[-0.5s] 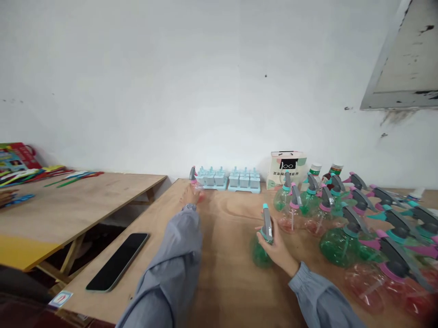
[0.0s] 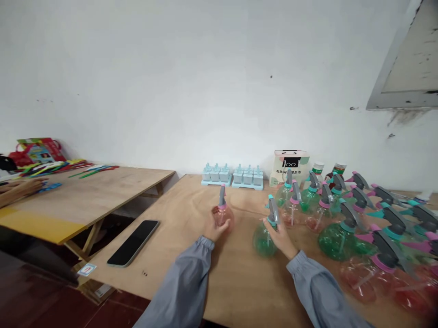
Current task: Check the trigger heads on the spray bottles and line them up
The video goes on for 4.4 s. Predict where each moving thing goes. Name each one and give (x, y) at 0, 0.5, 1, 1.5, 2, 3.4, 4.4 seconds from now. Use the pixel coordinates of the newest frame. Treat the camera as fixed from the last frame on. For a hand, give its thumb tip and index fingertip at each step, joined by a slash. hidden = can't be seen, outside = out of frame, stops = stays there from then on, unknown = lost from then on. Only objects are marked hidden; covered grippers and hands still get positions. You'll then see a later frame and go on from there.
green spray bottle with grey and teal trigger: (267, 231) (275, 241) (268, 241) (266, 244) (267, 244) (302, 236) (299, 235)
pink spray bottle with grey and pink trigger: (222, 211) (236, 221) stops
left hand: (228, 219)/(218, 207) (244, 233)/(233, 216) stops
right hand: (265, 218)/(264, 209) (277, 211)/(264, 205) (270, 214)/(261, 210) (269, 219)/(260, 215) (270, 220)/(261, 215) (295, 220)/(310, 209) (293, 232)/(304, 226)

